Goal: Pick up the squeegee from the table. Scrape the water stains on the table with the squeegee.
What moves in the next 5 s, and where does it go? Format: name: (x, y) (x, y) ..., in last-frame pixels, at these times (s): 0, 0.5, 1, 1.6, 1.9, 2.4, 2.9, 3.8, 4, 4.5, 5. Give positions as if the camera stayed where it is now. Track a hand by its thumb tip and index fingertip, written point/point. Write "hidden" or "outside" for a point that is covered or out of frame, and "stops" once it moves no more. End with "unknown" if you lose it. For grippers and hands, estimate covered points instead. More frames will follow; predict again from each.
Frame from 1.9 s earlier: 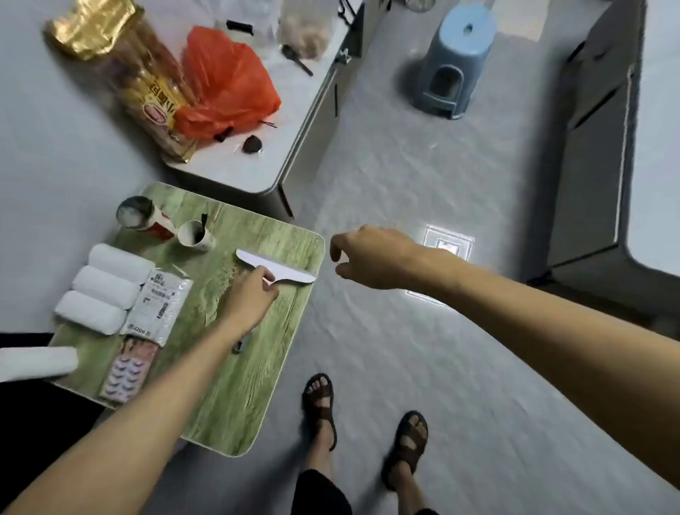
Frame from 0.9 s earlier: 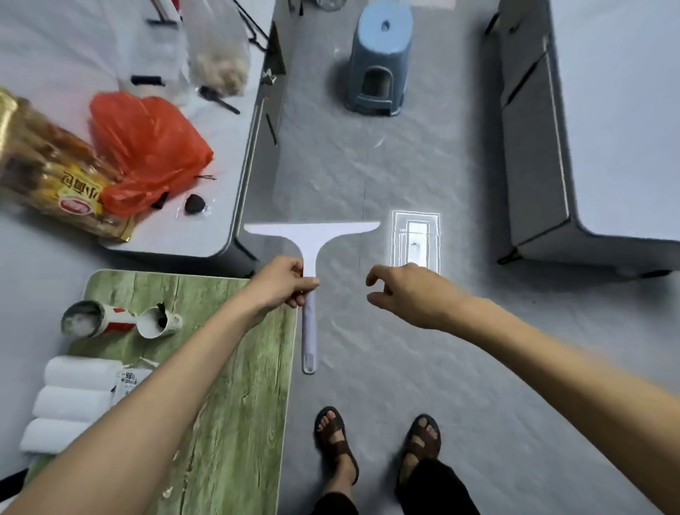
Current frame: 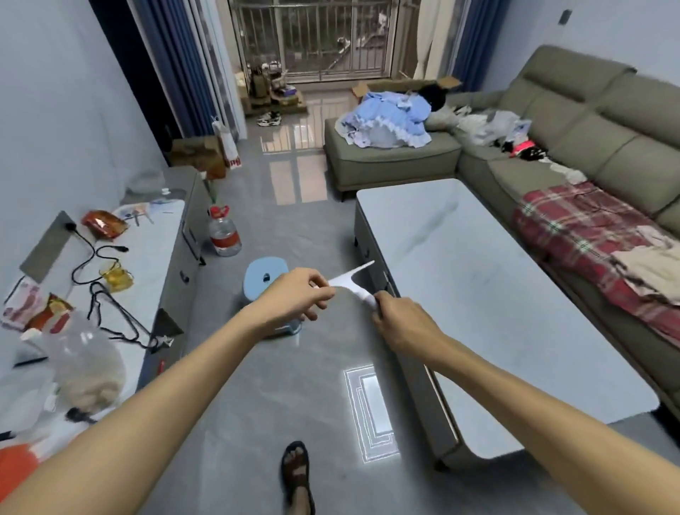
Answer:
white plastic squeegee: (345, 281) (400, 186) (420, 145) (442, 155) (454, 168) (458, 171) (453, 174) (455, 174) (458, 170) (432, 180) (449, 169)
left hand: (334, 285)/(330, 289) (353, 179)/(361, 182) (383, 135)/(389, 138) (408, 148)/(411, 151) (405, 177)/(410, 178) (406, 189)/(410, 188) stops
right hand: (378, 300)/(384, 308) (411, 199)/(410, 205) (426, 151)/(427, 159) (441, 158)/(443, 163) (451, 173)/(456, 175) (456, 179)/(459, 178) (451, 180)/(457, 180) (451, 179)/(459, 180) (454, 175)/(460, 177) (433, 187)/(437, 184) (444, 178)/(450, 176)

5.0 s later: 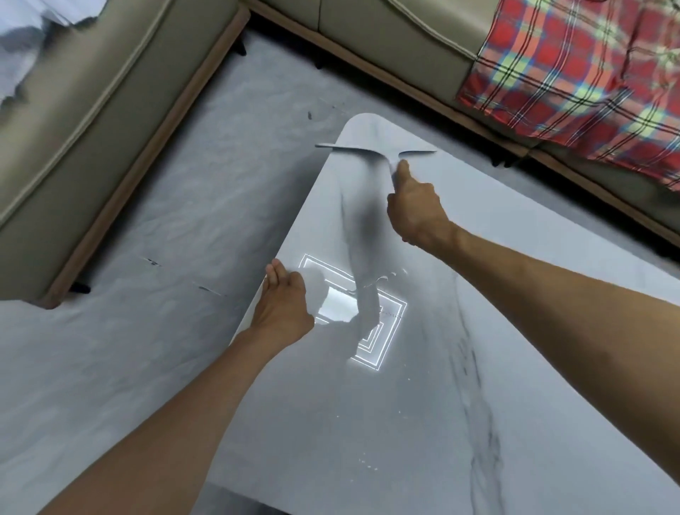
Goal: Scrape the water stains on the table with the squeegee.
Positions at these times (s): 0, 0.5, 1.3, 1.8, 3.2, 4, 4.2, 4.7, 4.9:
white plastic squeegee: (391, 154) (377, 255) (344, 315) (317, 292) (205, 503) outside (293, 492) (319, 505) (228, 509)
left hand: (299, 310)/(294, 286) (266, 325)/(260, 321) (230, 351)/(226, 350) (206, 369)/(205, 373) (179, 474)/(164, 446) (201, 478)/(198, 452) (232, 478)/(230, 453) (216, 472)/(215, 456) (195, 472)/(188, 460)
right hand: (400, 207)/(399, 170) (419, 302)/(405, 258) (404, 360)/(376, 316) (363, 349)/(344, 308) (271, 484)/(233, 472) (300, 500)/(296, 480) (351, 470)/(335, 457) (371, 485)/(350, 469) (276, 486)/(255, 470)

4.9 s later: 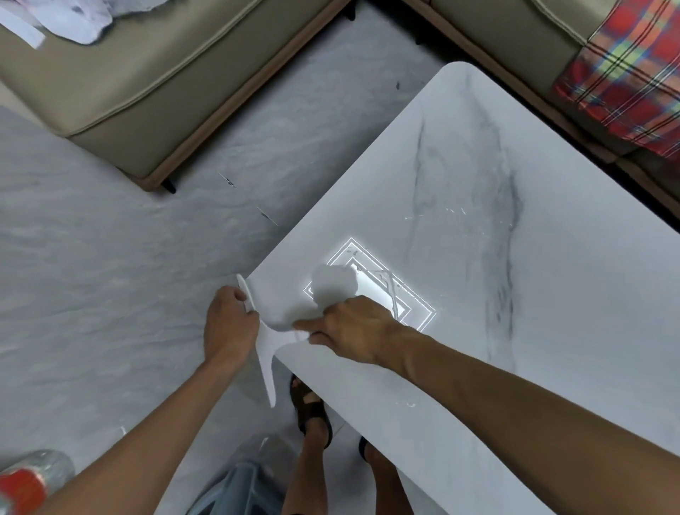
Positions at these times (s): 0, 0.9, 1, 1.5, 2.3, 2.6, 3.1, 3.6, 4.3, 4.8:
white plastic squeegee: (269, 339) (398, 184) (390, 173) (496, 246) (570, 223) (620, 163) (601, 246) (536, 215) (625, 192) (456, 257)
left hand: (246, 312)/(243, 299) (320, 294)/(317, 282) (320, 293)/(317, 283) (346, 287)/(341, 273) (407, 266)/(397, 249) (407, 267)/(395, 248) (410, 270)/(398, 255) (403, 273)/(393, 256) (365, 298)/(367, 288) (350, 322)/(354, 311)
right hand: (312, 334)/(295, 322) (435, 202)/(424, 185) (419, 192)/(409, 175) (541, 261)/(526, 247) (599, 242)/(582, 245) (620, 193)/(611, 193) (615, 258)/(600, 277) (548, 264)/(552, 230) (609, 209)/(608, 207) (492, 313)/(481, 273)

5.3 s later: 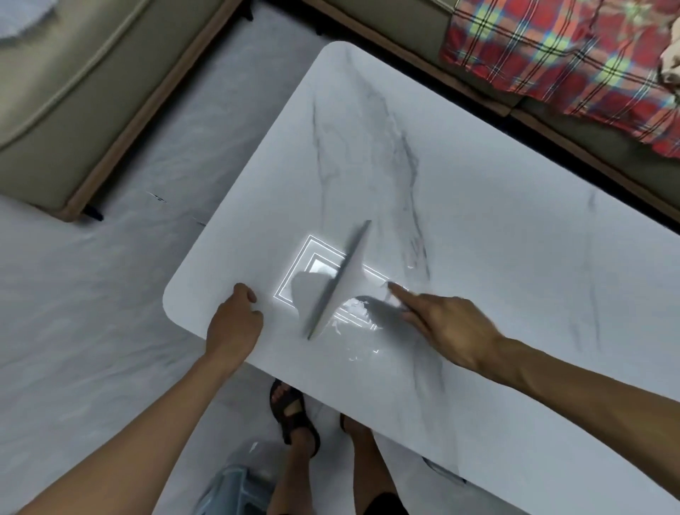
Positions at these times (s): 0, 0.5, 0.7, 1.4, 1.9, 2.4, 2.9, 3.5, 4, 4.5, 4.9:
white plastic squeegee: (354, 280) (275, 327) (362, 319) (289, 375) (429, 378) (368, 403) (501, 405) (489, 409) (423, 442) (437, 318) (520, 294)
left hand: (248, 312)/(249, 302) (229, 336)/(235, 321) (262, 341)/(267, 327) (261, 361)/(267, 348) (288, 360)/(289, 345) (315, 382)/(317, 367) (353, 386)/(348, 364) (351, 388)/(345, 369) (338, 377)/(340, 370) (339, 353)/(345, 341) (385, 324)/(393, 312)
right hand: (394, 313)/(380, 283) (326, 333)/(303, 313) (415, 335)/(394, 314) (343, 382)/(319, 361) (488, 395)/(464, 368) (422, 404)/(398, 389) (566, 413)/(527, 387) (536, 401)/(510, 385) (465, 424)/(435, 417) (487, 315)/(461, 303) (582, 310)/(559, 293)

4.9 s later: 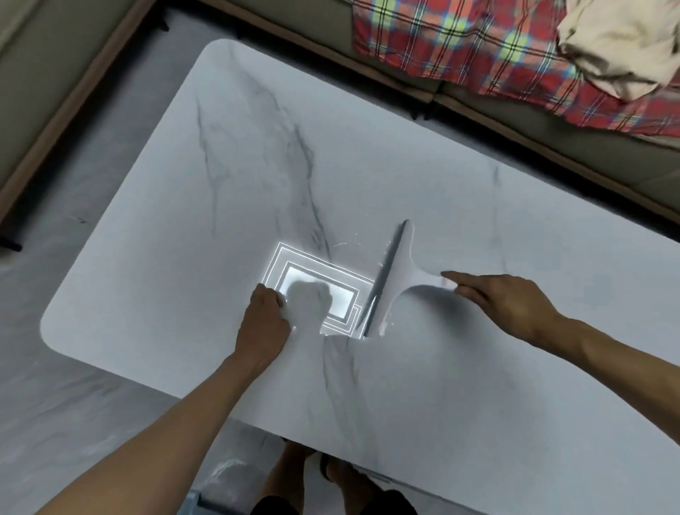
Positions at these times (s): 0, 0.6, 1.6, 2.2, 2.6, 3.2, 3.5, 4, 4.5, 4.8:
white plastic squeegee: (405, 276) (386, 136) (414, 145) (455, 144) (474, 217) (504, 149) (505, 237) (545, 195) (516, 199) (474, 186)
left hand: (274, 323)/(280, 310) (304, 300)/(297, 284) (310, 301)/(312, 300) (325, 281)/(324, 286) (374, 276)/(362, 277) (369, 271)/(358, 276) (369, 271)/(359, 278) (365, 279)/(358, 281) (354, 309)/(346, 305) (345, 337)/(341, 331)
right hand: (459, 285)/(443, 271) (402, 166)/(386, 166) (430, 174)/(425, 173) (469, 171)/(466, 170) (502, 260)/(495, 232) (512, 176)/(507, 174) (525, 288)/(520, 255) (548, 226)/(544, 216) (521, 224)/(515, 207) (482, 215)/(479, 198)

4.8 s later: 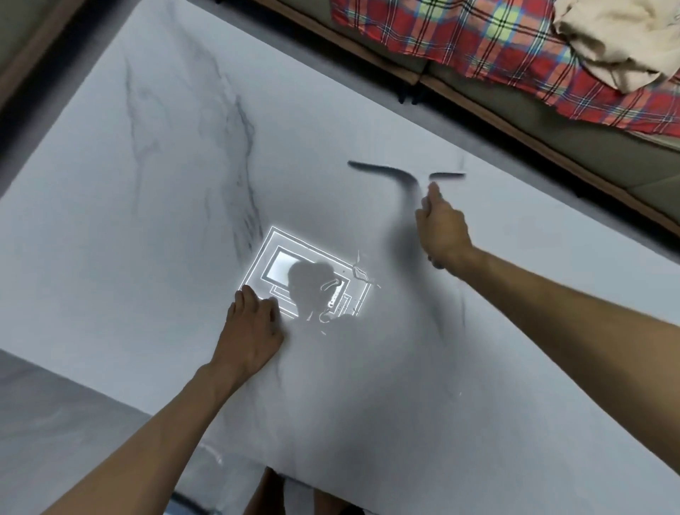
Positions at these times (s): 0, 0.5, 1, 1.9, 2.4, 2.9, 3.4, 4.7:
white plastic squeegee: (421, 175) (424, 301) (252, 380) (414, 358) (217, 439) (403, 431) (227, 475) (367, 511)
left hand: (268, 333)/(264, 327) (263, 344)/(261, 348) (177, 352)/(178, 375) (247, 374)/(244, 368) (196, 402)/(194, 397) (260, 436)/(260, 422) (203, 471)/(196, 455) (308, 480)/(313, 465)
right hand: (426, 209)/(427, 189) (476, 351)/(463, 319) (311, 399)/(294, 365) (473, 397)/(458, 367) (287, 442)/(253, 418) (472, 462)/(448, 431) (306, 468)/(258, 446) (448, 507)/(406, 487)

